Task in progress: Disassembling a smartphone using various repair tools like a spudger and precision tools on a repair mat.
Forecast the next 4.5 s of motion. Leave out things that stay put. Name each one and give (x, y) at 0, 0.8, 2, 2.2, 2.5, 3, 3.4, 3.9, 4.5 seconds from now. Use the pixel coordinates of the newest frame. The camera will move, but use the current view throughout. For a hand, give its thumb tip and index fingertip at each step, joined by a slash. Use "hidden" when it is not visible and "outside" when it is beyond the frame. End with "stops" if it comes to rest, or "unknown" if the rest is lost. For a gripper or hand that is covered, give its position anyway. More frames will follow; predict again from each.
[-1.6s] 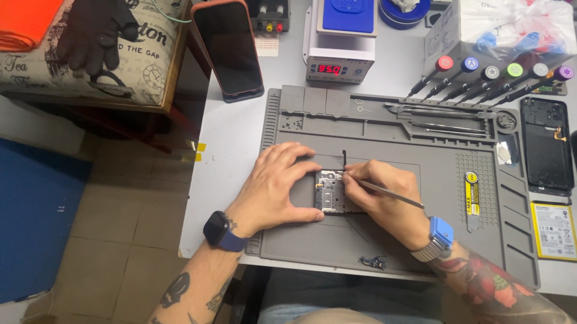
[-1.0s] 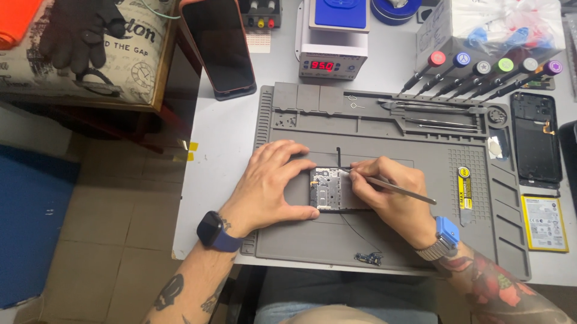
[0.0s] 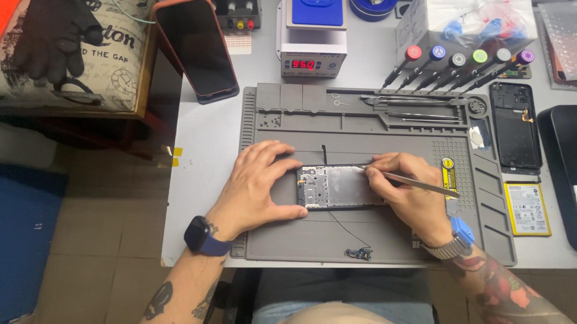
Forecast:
opened smartphone frame: (343, 187) (344, 186) (345, 187) (348, 192) (352, 192) (355, 188) stops
slim metal precision blade tool: (410, 181) (409, 175) (434, 167) (428, 168) (431, 184) (411, 188) (378, 205) (376, 208) (393, 200)
left hand: (304, 214)/(299, 166) (304, 214)/(300, 166) (306, 218)/(298, 168) (313, 230)/(298, 183) (331, 237)/(305, 195) (377, 291)/(373, 221) (354, 243)/(362, 217) stops
right hand: (368, 168)/(375, 170) (368, 168)/(373, 166) (381, 158)/(389, 155) (386, 157)/(393, 152) (385, 174)/(392, 162) (370, 187)/(373, 179) (339, 212)/(343, 211) (336, 214)/(344, 210) (351, 198)/(364, 200)

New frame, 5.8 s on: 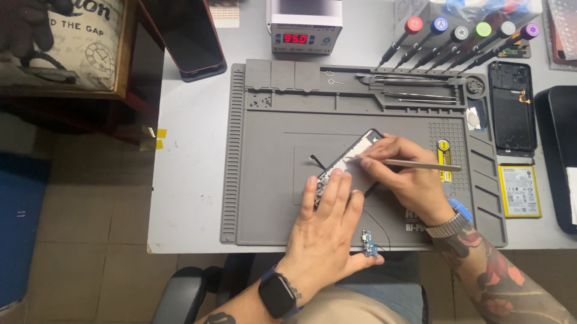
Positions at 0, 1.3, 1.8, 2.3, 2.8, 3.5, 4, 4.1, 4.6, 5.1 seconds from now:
slim metal precision blade tool: (406, 164) (407, 161) (409, 163) (408, 163) (405, 164) (404, 171) (401, 174) (406, 172) (411, 165) (418, 160)
left hand: (381, 260)/(355, 190) (353, 201)/(341, 184) (355, 205)/(334, 191) stops
right hand: (367, 158)/(379, 161) (363, 157)/(373, 155) (364, 157)/(374, 155) (364, 157)/(376, 156) (362, 160)/(371, 159) (361, 165)/(369, 163) (361, 164)/(370, 164) (363, 162)/(372, 162) (369, 154)/(379, 154) (372, 150)/(382, 150)

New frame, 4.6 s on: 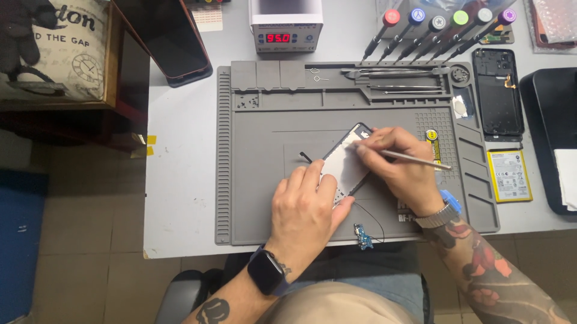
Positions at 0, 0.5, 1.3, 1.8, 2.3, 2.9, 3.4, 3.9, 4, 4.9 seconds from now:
slim metal precision blade tool: (400, 157) (407, 151) (412, 148) (410, 150) (412, 150) (418, 165) (419, 158) (446, 169) stops
left hand: (348, 199)/(328, 189) (348, 200)/(329, 189) (348, 199)/(329, 190) (348, 200)/(329, 190) (348, 199)/(330, 188) (348, 199)/(330, 186) (348, 199)/(328, 188) (348, 199)/(328, 190) (348, 198)/(328, 189) (316, 140)/(293, 140)
right hand: (358, 147)/(368, 147) (361, 144)/(371, 143) (367, 136)/(377, 137) (373, 132)/(382, 135) (377, 129)/(384, 132) (387, 139)/(393, 141) (388, 140)/(395, 141) (409, 153)/(417, 155) (411, 155)/(418, 157) (411, 153)/(418, 146)

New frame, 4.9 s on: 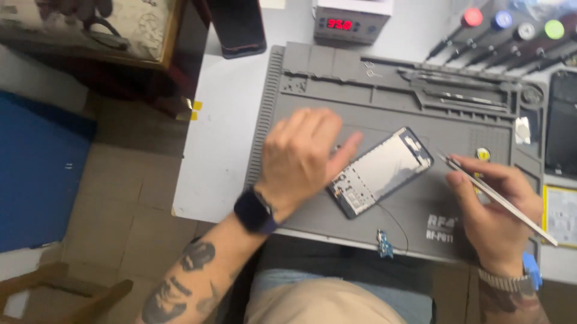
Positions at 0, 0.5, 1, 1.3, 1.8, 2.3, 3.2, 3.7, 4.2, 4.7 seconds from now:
slim metal precision blade tool: (496, 198) (451, 191) (430, 131) (404, 56) (348, 45) (341, 42) (331, 30) stops
left hand: (359, 137)/(336, 132) (327, 23)/(315, 12) (317, 35)/outside (365, 47)/(369, 32) (345, 55)/(338, 62) (341, 55)/(328, 69) (333, 40)/(322, 58) stops
right hand: (456, 171)/(465, 165) (443, 194)/(443, 181) unknown

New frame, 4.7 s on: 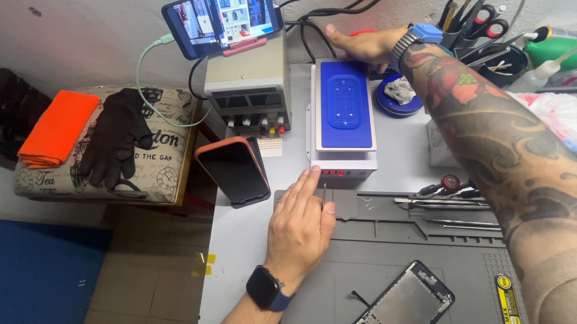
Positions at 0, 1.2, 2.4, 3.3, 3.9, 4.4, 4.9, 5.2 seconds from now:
slim metal precision blade tool: (324, 196) (323, 196) (323, 195) (318, 201) (455, 315) outside outside outside
left hand: (328, 205)/(320, 213) (327, 205)/(319, 213) (327, 205)/(319, 212) (325, 205)/(317, 211) outside/(392, 283) outside outside outside
right hand: (326, 24)/(347, 61) (315, 11)/(326, 64) (289, 22)/(308, 68) (355, 49)/(372, 52) outside/(412, 307) outside/(392, 322) outside outside

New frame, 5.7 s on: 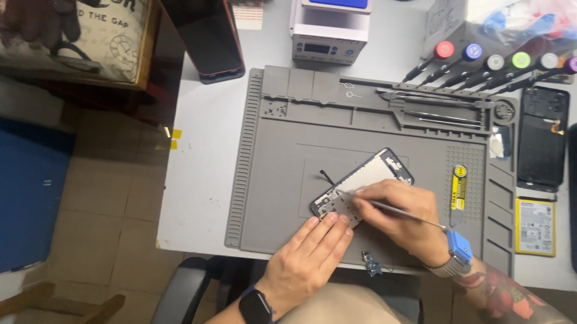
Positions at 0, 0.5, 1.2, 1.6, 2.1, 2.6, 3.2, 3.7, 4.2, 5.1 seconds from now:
opened smartphone frame: (362, 190) (359, 189) (357, 188) (360, 188) (360, 187) (363, 187) (362, 188) (360, 196) (350, 195) (362, 192)
slim metal precision blade tool: (397, 211) (422, 193) (421, 190) (438, 188) (441, 190) (436, 195) (461, 221) (526, 242) (485, 257) (456, 182)
left hand: (334, 251)/(351, 231) (363, 240)/(349, 235) (364, 222)/(356, 215) (365, 222)/(358, 216) (365, 222)/(359, 215) (366, 220)/(358, 214) (371, 219)/(360, 213) (365, 190)/(403, 185) (372, 205)/(383, 202) (364, 226)/(364, 166)
right hand: (355, 203)/(359, 198) (382, 179)/(386, 177) (382, 180)/(386, 177) (400, 167)/(402, 164) (409, 163)/(409, 163) (406, 166)/(411, 170) (427, 191)/(434, 198) (478, 202)/(489, 206) (461, 224)/(452, 208) (441, 182)/(435, 128)

